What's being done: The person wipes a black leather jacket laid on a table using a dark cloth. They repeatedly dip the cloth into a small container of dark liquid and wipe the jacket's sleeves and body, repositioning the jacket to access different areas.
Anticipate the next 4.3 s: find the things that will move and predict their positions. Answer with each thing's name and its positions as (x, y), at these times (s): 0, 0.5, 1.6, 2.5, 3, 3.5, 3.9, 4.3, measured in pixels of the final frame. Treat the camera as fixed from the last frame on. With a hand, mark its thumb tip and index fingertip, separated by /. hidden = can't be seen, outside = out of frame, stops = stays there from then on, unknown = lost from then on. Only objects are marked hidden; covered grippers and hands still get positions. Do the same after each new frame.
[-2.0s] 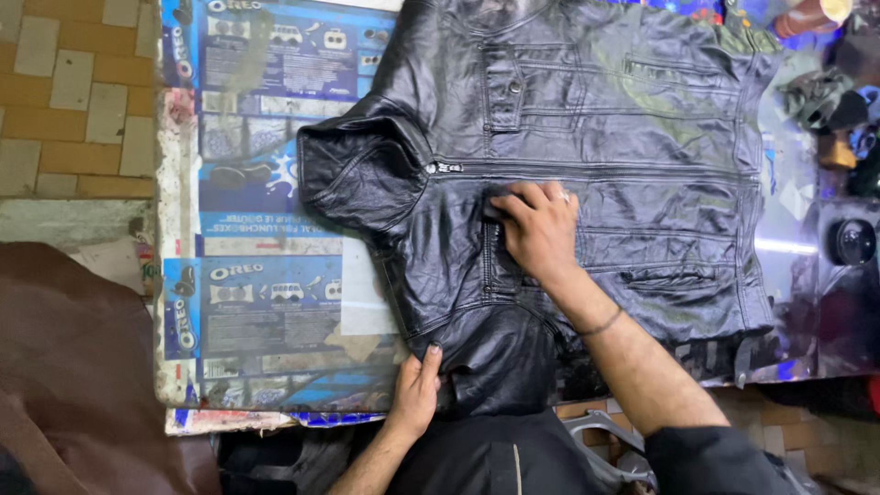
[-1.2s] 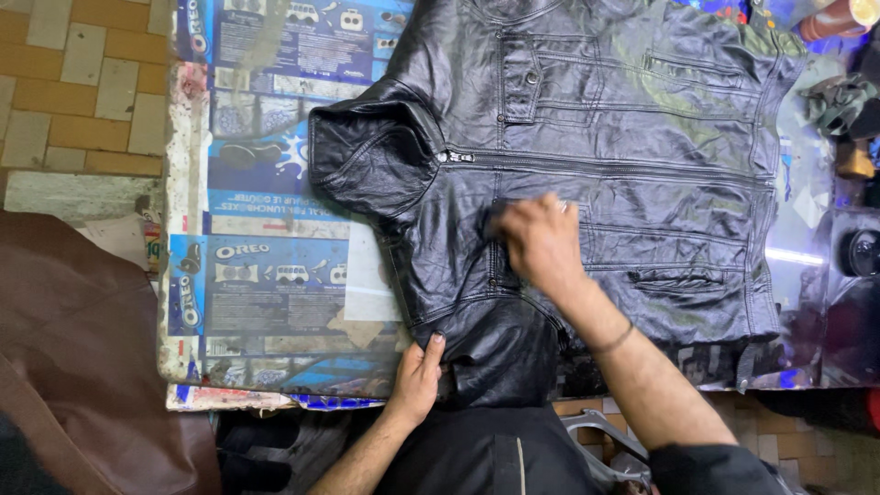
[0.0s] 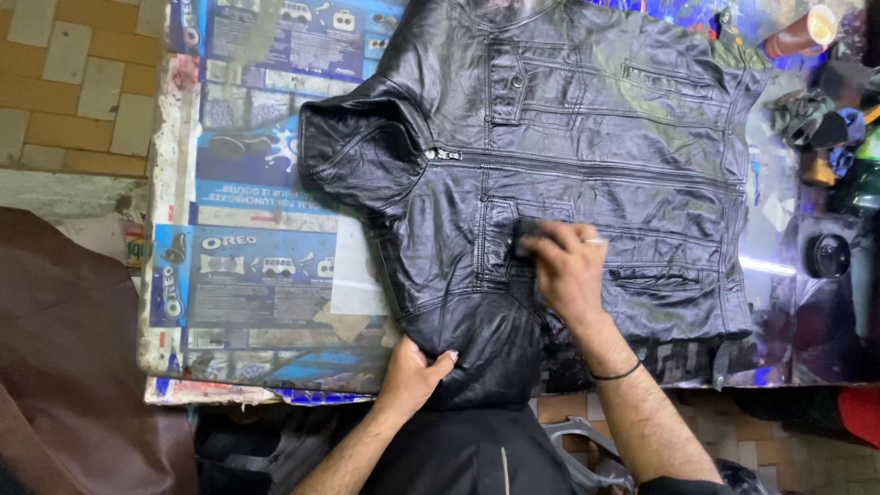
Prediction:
black leather jacket: (550, 170) (561, 171) (613, 195) (592, 208) (531, 194) (539, 187) (554, 191) (554, 187)
small dark wiping pad: (531, 235) (541, 195) outside hidden hidden hidden hidden hidden
left hand: (456, 353)/(450, 326) (450, 347)/(442, 314) (451, 323)/(445, 328) (417, 385)/(421, 356) (365, 388)/(365, 369) (368, 378)/(375, 356) (370, 359)/(383, 351) (371, 332)/(383, 337)
right hand: (532, 261)/(513, 253) (523, 215)/(515, 200) (818, 365)/(839, 369) (829, 146)/(842, 117) (821, 122)/(829, 129) (798, 148)/(803, 131) (815, 230)/(843, 213) (586, 421)/(570, 406)

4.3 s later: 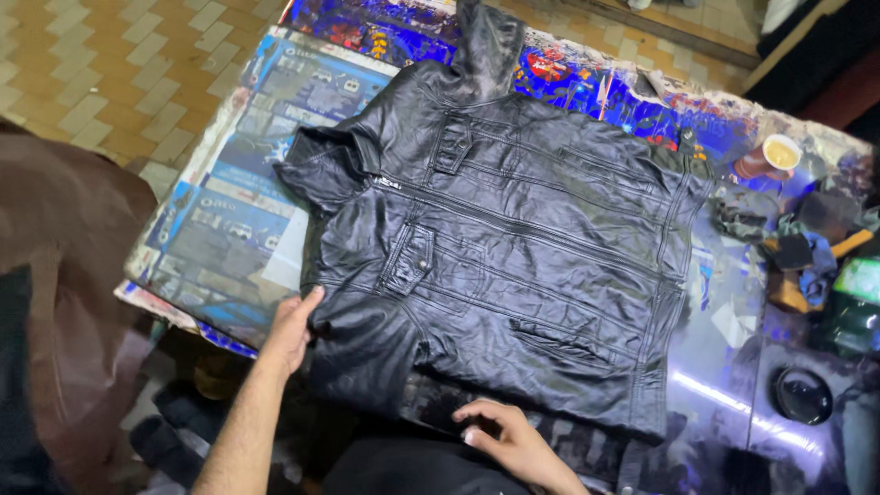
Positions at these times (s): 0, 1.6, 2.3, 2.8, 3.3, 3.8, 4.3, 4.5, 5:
black leather jacket: (488, 227) (391, 39) (371, 150) (395, 143) (410, 191) (442, 189) stops
left hand: (317, 290)/(326, 302) (216, 58)/(229, 38) (243, 255)/(245, 268) (256, 232)/(246, 237) (379, 306)/(383, 290) (500, 331)/(516, 293) (534, 384)/(553, 335) (540, 407)/(565, 355) (504, 364)/(521, 338)
right hand: (471, 438)/(463, 421) (611, 360)/(617, 338) (645, 362)/(646, 360) (637, 370)/(636, 344) (669, 455)/(672, 441) (714, 463)/(711, 462) (664, 414)/(706, 397) (577, 407)/(611, 365) (538, 387)/(563, 341)

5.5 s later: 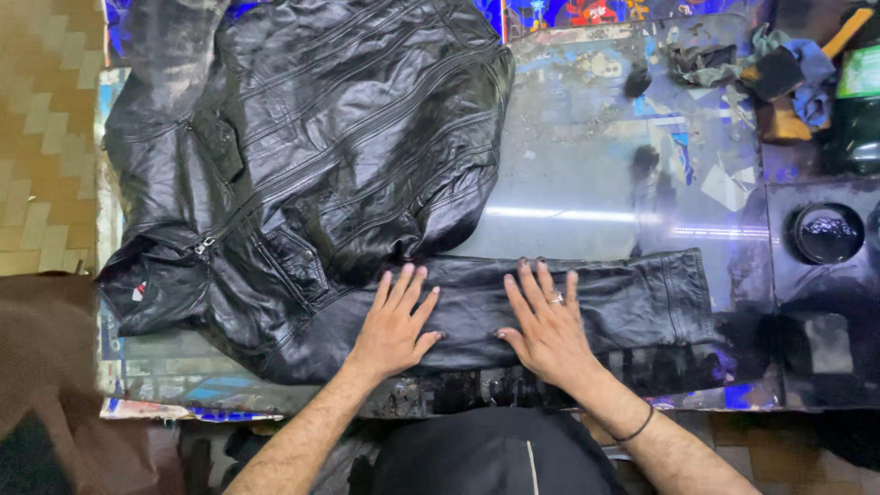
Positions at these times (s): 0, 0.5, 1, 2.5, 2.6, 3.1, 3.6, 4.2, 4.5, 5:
small dark wiping pad: (826, 344) (826, 344) (826, 344) (826, 344) (826, 344) (826, 344) (845, 344) outside outside (847, 336)
left hand: (442, 334)/(438, 286) (472, 338)/(467, 287) (538, 354)/(542, 289) (490, 342)/(485, 291) (488, 342)/(483, 291) (473, 343)/(467, 289) (657, 342)/(662, 285) (633, 356)/(644, 298) stops
right hand: (501, 331)/(509, 277) (500, 352)/(504, 296) (550, 339)/(568, 278) (591, 325)/(612, 269) (592, 324)/(613, 268) (692, 323)/(722, 285) (819, 336)/(859, 321) (864, 317)/outside (858, 273)/outside (831, 339)/(837, 323)

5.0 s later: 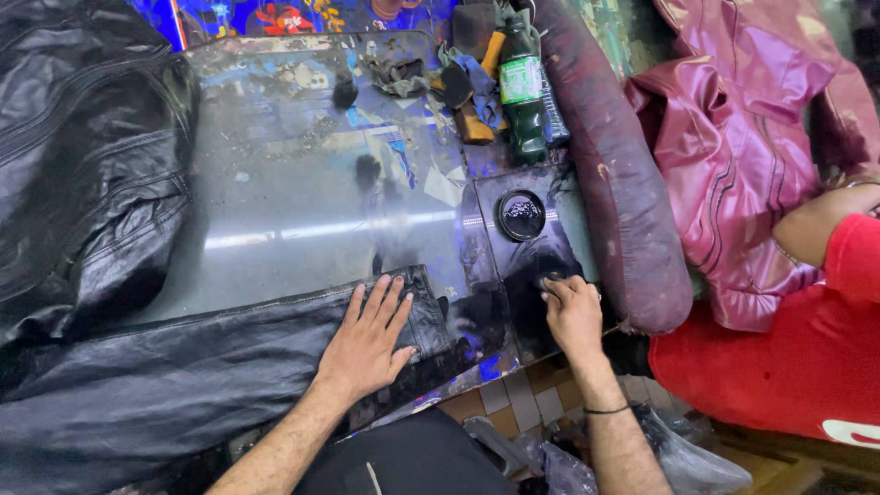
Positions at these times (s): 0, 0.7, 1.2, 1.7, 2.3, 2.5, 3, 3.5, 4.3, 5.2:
small dark wiping pad: (554, 283) (544, 286) (522, 307) (430, 249) (418, 271) (423, 292) (444, 356) (449, 311) (414, 288) (449, 294)
left hand: (413, 351)/(406, 294) (416, 347)/(412, 293) (408, 343)/(394, 298) (410, 352)/(395, 309) stops
right hand: (550, 288)/(550, 275) (548, 285)/(543, 270) (515, 319)/(515, 298) (436, 270)/(420, 260) (448, 286)/(424, 282) (454, 307)/(428, 311) (466, 346)/(439, 354) (471, 334)/(448, 328) (436, 298)/(414, 289) (449, 318)/(433, 309)

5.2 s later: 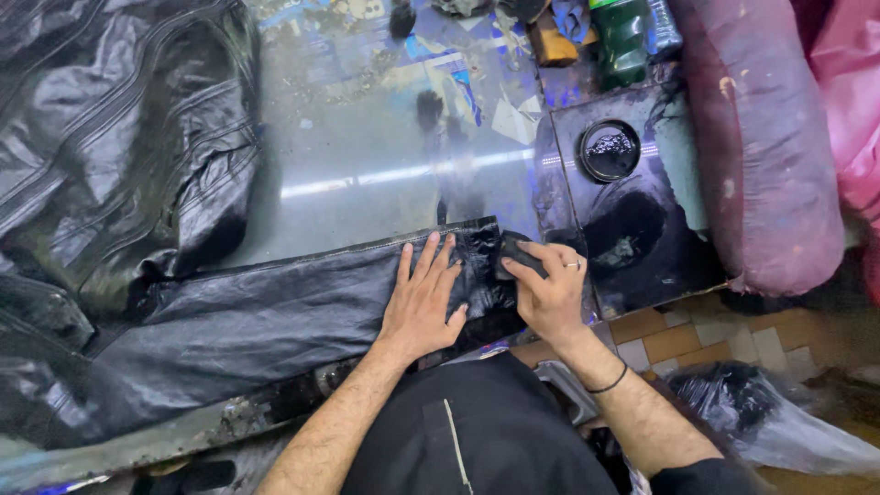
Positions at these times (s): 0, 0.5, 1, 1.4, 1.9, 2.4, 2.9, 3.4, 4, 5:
small dark wiping pad: (516, 256) (506, 214) (558, 215) (657, 186) (634, 216) (636, 253) (656, 262) (557, 263) (496, 224) (388, 256)
left hand: (463, 312)/(456, 265) (463, 311)/(455, 266) (465, 303)/(460, 260) (465, 302)/(462, 254) (465, 301)/(463, 252) (458, 303)/(459, 257) (388, 324)/(387, 272) (393, 317)/(391, 267) (385, 317)/(382, 260) (379, 313)/(357, 253)
right hand: (517, 278)/(499, 269) (506, 237)/(490, 224) (556, 236)/(551, 219) (632, 200)/(644, 179) (636, 230)/(644, 211) (627, 257)/(622, 240) (641, 266)/(650, 247) (547, 277)/(559, 256) (489, 239)/(477, 223) (418, 262)/(403, 242)

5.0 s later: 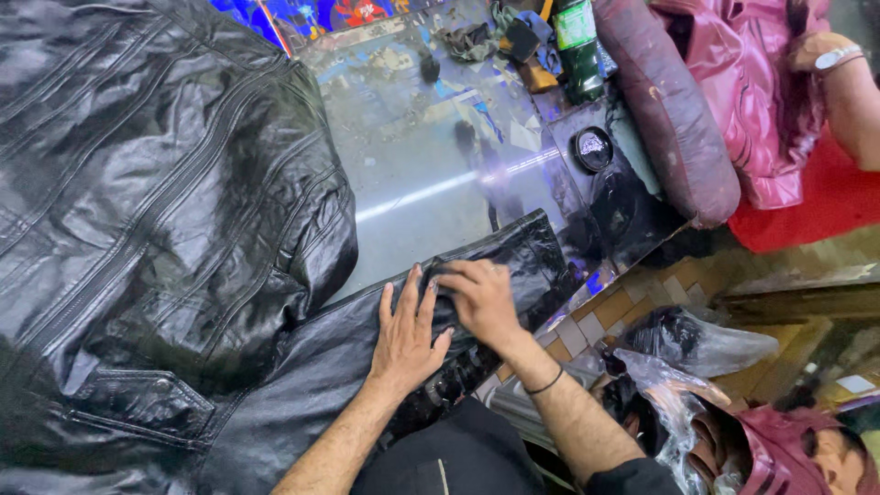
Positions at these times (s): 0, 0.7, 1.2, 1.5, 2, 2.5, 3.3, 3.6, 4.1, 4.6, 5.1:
small dark wiping pad: (443, 279) (528, 262) (544, 217) (587, 271) (585, 254) (537, 247) (558, 300) (549, 299) (509, 310) (480, 337) (542, 275)
left hand: (451, 331)/(433, 279) (464, 335)/(444, 280) (474, 334)/(450, 279) (477, 336)/(451, 281) (520, 341)/(515, 307) (536, 347)/(536, 318) (530, 341)/(534, 318) (467, 358)/(468, 335) (443, 380)/(435, 343) (434, 382)/(425, 342) (432, 370)/(415, 324)
right hand: (470, 278)/(457, 263) (545, 266)/(533, 256) (555, 237)/(538, 231) (593, 283)/(572, 286) (589, 275)/(575, 266) (556, 262)/(538, 260) (579, 298)/(563, 291) (572, 302)/(557, 292) (517, 321)/(508, 308) (503, 337)/(488, 329) (529, 296)/(515, 283)

